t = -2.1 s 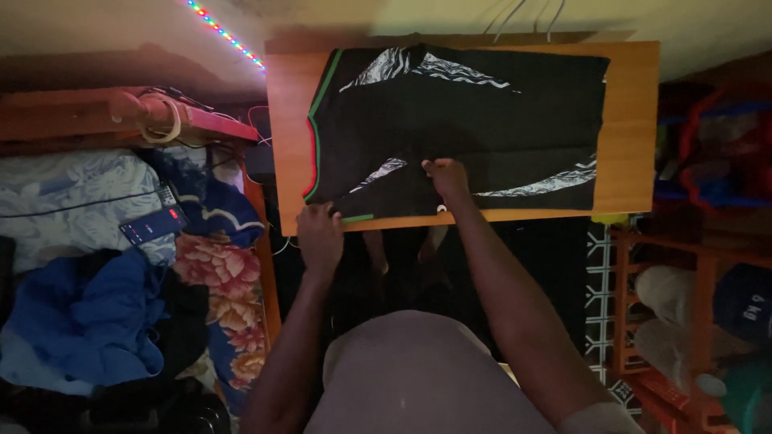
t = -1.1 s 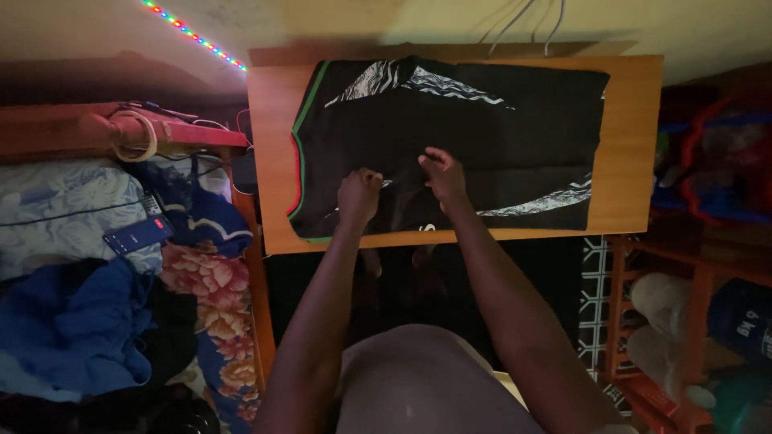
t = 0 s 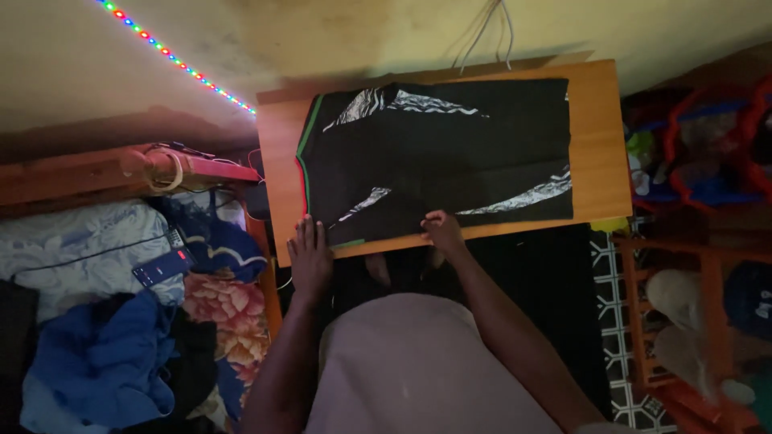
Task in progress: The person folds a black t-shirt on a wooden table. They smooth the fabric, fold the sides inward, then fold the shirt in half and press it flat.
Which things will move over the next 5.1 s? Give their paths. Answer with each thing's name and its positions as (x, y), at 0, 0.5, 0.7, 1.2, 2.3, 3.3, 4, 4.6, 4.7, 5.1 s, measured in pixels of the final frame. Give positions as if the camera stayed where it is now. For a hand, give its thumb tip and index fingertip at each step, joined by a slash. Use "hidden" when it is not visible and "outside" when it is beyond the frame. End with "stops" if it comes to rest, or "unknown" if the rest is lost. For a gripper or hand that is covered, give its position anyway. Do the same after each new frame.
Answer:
left hand: (328, 250)/(318, 223) (365, 265)/(354, 233) (381, 272)/(361, 237) (365, 280)/(349, 238) (390, 251)/(370, 206) (354, 256)/(323, 228) (331, 248)/(316, 240) (314, 237)/(305, 246) (311, 242)/(301, 253) (305, 254)/(297, 263)
right hand: (423, 222)/(425, 218) (405, 250)/(408, 224) (390, 275)/(390, 237) (401, 277)/(401, 238) (399, 211)/(415, 174) (436, 233)/(455, 209) (529, 232)/(558, 220) (562, 222)/(572, 218) (559, 222)/(565, 211) (563, 193)/(565, 189)

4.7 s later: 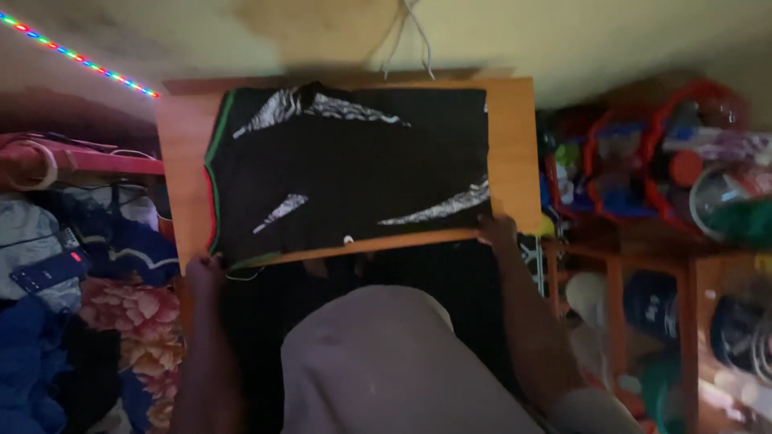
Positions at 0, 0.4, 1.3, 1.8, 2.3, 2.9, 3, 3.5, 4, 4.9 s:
black t-shirt with white pattern: (350, 169) (341, 164) (351, 140) (345, 131) (346, 135) (349, 171) (351, 179) (355, 202) (350, 203) (348, 202)
left hand: (222, 247)/(211, 258) (214, 259)/(206, 269) (235, 66)/(218, 62) (238, 41)/(218, 43) (223, 55)/(213, 54) (219, 124)/(216, 122) (226, 165)/(218, 147) (245, 224)/(234, 216) (259, 271)/(243, 252) (297, 240)/(291, 232)
right hand: (474, 228)/(479, 218) (475, 201)/(478, 196) (461, 91)/(473, 70) (454, 66)/(460, 54) (466, 74)/(474, 67) (499, 113)/(493, 117) (513, 122)/(498, 128) (497, 175)/(491, 173) (476, 199)/(490, 185) (436, 206)/(440, 205)

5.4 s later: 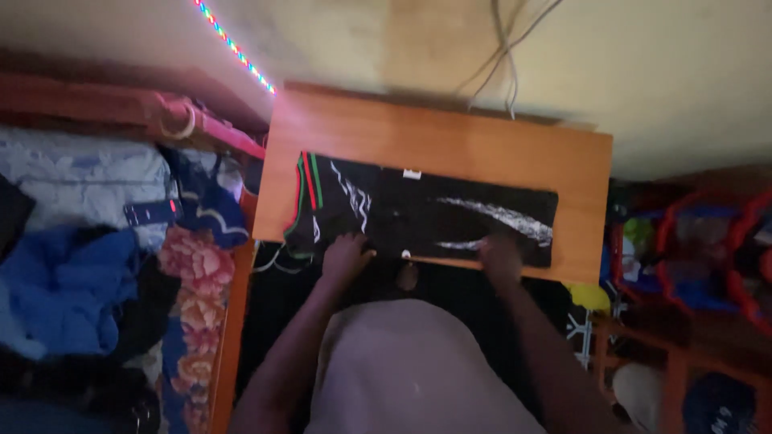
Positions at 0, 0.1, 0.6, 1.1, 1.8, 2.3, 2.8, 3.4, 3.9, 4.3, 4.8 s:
black t-shirt with white pattern: (417, 217) (415, 220) (426, 230) (420, 236) (423, 229) (419, 222) (422, 215) stops
left hand: (373, 253)/(363, 240) (364, 251)/(355, 241) (324, 207)/(313, 205) (323, 173)/(311, 173) (310, 165)/(306, 164) (320, 156)/(313, 151) (378, 187)/(370, 158) (369, 183)/(355, 153) (348, 174)/(332, 147) (356, 178)/(340, 147) (389, 191)/(388, 160)
right hand: (480, 246)/(482, 246) (458, 254)/(459, 250) (418, 233)/(424, 227) (524, 225)/(532, 224) (563, 191)/(565, 192) (543, 185)/(556, 181) (399, 199)/(410, 171) (402, 192)/(420, 167) (434, 191)/(456, 170) (442, 187)/(467, 162) (401, 199)/(413, 172)

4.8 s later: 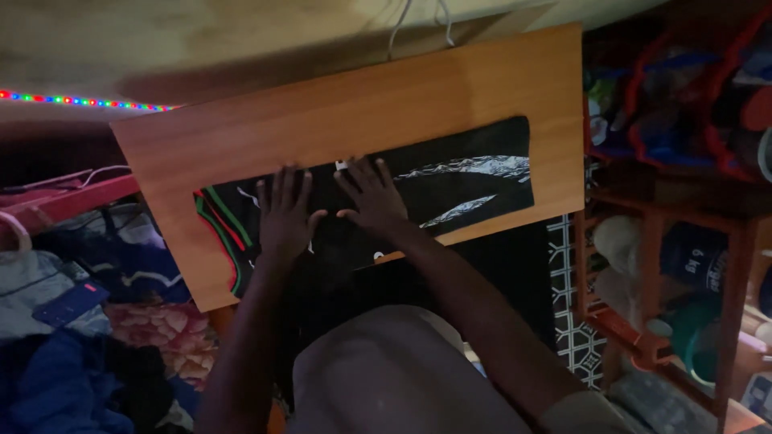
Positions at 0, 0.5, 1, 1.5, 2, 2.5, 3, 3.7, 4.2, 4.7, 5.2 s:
left hand: (322, 212)/(302, 175) (280, 220)/(237, 193) (314, 211)/(282, 178) (320, 212)/(287, 182) (292, 235)/(254, 211) (289, 240)/(252, 214) (256, 240)/(213, 212) (319, 247)/(286, 215) (353, 248)/(318, 216) (377, 258)/(343, 232) (372, 276)/(338, 251)
right hand: (340, 215)/(341, 172) (476, 159)/(506, 123) (440, 161)/(460, 123) (413, 188)/(427, 147) (364, 219)/(375, 179) (356, 221)/(372, 180) (323, 234)/(326, 190) (411, 204)/(430, 167) (477, 177)/(500, 143) (482, 197)/(501, 162) (511, 185)/(534, 150)

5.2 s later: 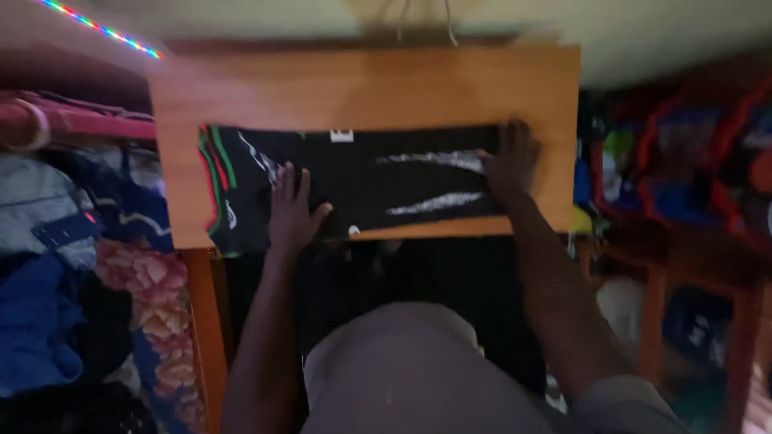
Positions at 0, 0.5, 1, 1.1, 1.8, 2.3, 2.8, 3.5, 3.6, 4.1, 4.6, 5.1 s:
black t-shirt with white pattern: (364, 183) (364, 183) (375, 167) (383, 169) (380, 171) (377, 169) (371, 172) (383, 185) (382, 185) (384, 177) stops
left hand: (329, 204)/(302, 170) (328, 238)/(305, 216) (245, 234)/(231, 229) (250, 230)/(234, 225) (264, 214)/(262, 213) (277, 212)/(279, 210) (282, 222)/(282, 218) (270, 142)/(265, 131) (268, 143)/(264, 130) (266, 130)/(256, 129) (259, 122)/(252, 122) (259, 115)/(255, 109)
right hand: (478, 154)/(503, 125) (378, 216)/(390, 178) (285, 254)/(278, 226) (275, 254)/(267, 226) (258, 233)/(262, 216) (316, 167)/(333, 153) (324, 155)/(327, 147) (355, 159)/(362, 153) (356, 160)/(362, 154) (358, 163)/(368, 156) (358, 177)/(366, 167) (359, 176)/(370, 161)

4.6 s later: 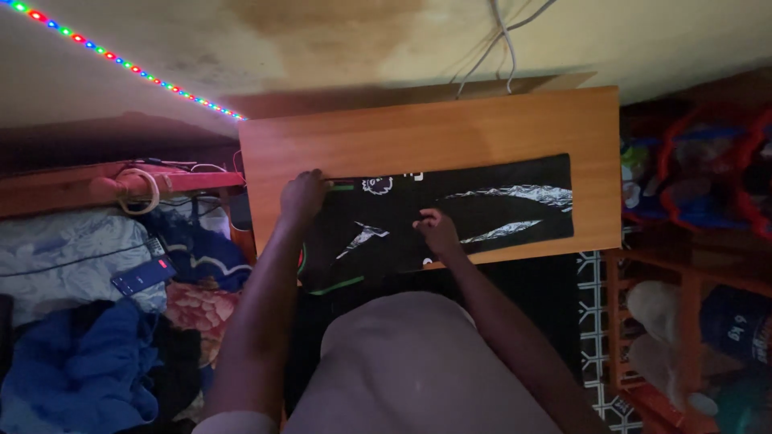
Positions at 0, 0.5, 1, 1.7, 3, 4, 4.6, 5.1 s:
left hand: (330, 184)/(322, 184) (333, 180)/(329, 175) (358, 220)/(340, 183) (354, 234)/(336, 199) (358, 257)/(347, 220) (329, 215)/(303, 174) (362, 229)/(346, 190) (384, 245)/(372, 206)
right hand: (414, 226)/(419, 215) (417, 225)/(425, 211) (368, 223)/(372, 190) (380, 242)/(388, 203) (394, 255)/(410, 220) (358, 215)/(371, 179) (375, 223)/(388, 192) (393, 225)/(409, 195)

